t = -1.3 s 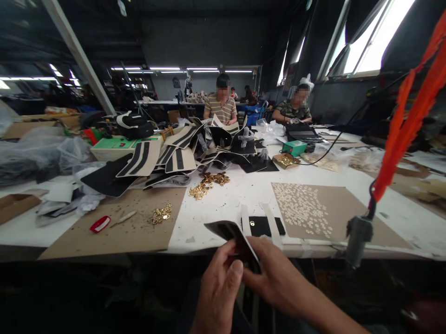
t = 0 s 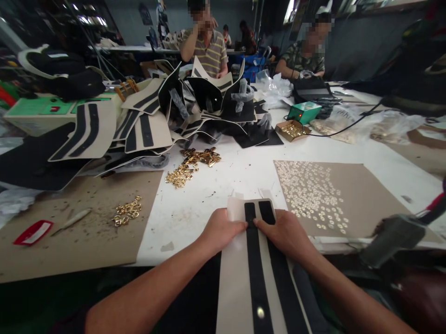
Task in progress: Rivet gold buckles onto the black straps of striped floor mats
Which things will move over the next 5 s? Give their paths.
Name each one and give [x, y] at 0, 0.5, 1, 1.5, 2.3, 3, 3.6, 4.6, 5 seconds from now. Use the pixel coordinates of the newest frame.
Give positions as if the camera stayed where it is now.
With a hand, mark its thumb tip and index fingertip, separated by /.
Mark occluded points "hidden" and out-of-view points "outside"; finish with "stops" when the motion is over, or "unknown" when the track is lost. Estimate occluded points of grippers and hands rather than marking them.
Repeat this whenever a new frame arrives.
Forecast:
beige mat with black straps: [259, 274] [257, 260] [257, 255] [256, 250] [258, 261] [260, 269] [255, 269] [257, 263] [258, 265]
gray electric screwdriver: [387, 237] [387, 237] [387, 237] [387, 237] [387, 237] [387, 237] [387, 237] [379, 217] [375, 207]
left hand: [247, 225]/[247, 221] [246, 223]/[248, 220] [244, 221]/[236, 197] [250, 222]/[251, 212] [250, 222]/[251, 214] stops
right hand: [258, 219]/[260, 226] [256, 218]/[260, 225] [257, 218]/[259, 222] [258, 216]/[257, 211] [313, 234]/[309, 230] [314, 233]/[309, 233] [251, 219]/[250, 224] unknown

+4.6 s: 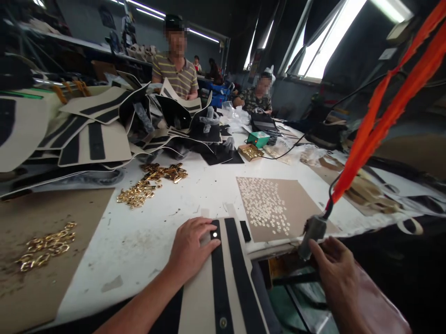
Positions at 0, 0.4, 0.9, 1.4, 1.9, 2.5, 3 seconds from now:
beige mat with black straps: [222, 281] [222, 283] [220, 278] [219, 279] [219, 276] [233, 301] [240, 266]
gray electric screwdriver: [306, 220] [302, 213] [250, 198] [245, 202] [239, 206] [294, 228] [294, 226]
left hand: [215, 240]/[217, 229] [217, 245]/[217, 232] [220, 246]/[217, 233] [218, 243]/[218, 234] [217, 241]/[217, 230] [205, 247]/[214, 237] [216, 279]/[221, 266]

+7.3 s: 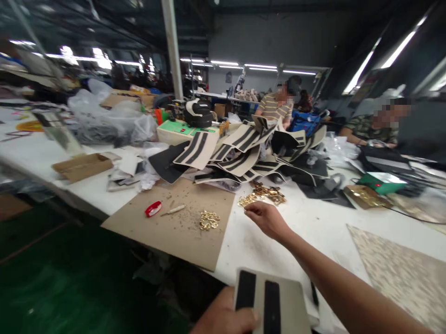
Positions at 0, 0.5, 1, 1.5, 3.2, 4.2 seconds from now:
beige mat with black straps: hidden [287, 303] [283, 301] [285, 308] [284, 328] [287, 302]
small gold buckle: [245, 212] [285, 239] [334, 273] hidden hidden [335, 274]
right hand: [248, 214]/[246, 214] [338, 277]/[330, 277] [340, 278]/[331, 273] [338, 281]/[327, 278] [308, 274]/[307, 275] [341, 281]/[332, 275]

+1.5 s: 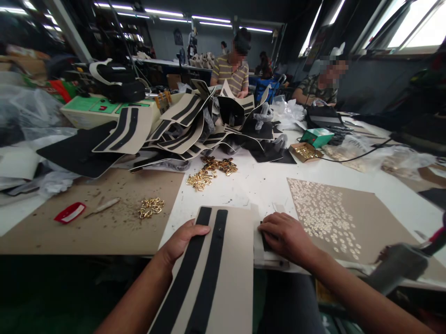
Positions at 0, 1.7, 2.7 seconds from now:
beige mat with black straps: [210, 274] [204, 293] [212, 268]
left hand: [211, 230]/[218, 230] [191, 224]/[199, 222] [215, 230]/[220, 229]
right hand: [267, 232]/[259, 232] [243, 234]/[244, 235] [269, 231]/[264, 228]

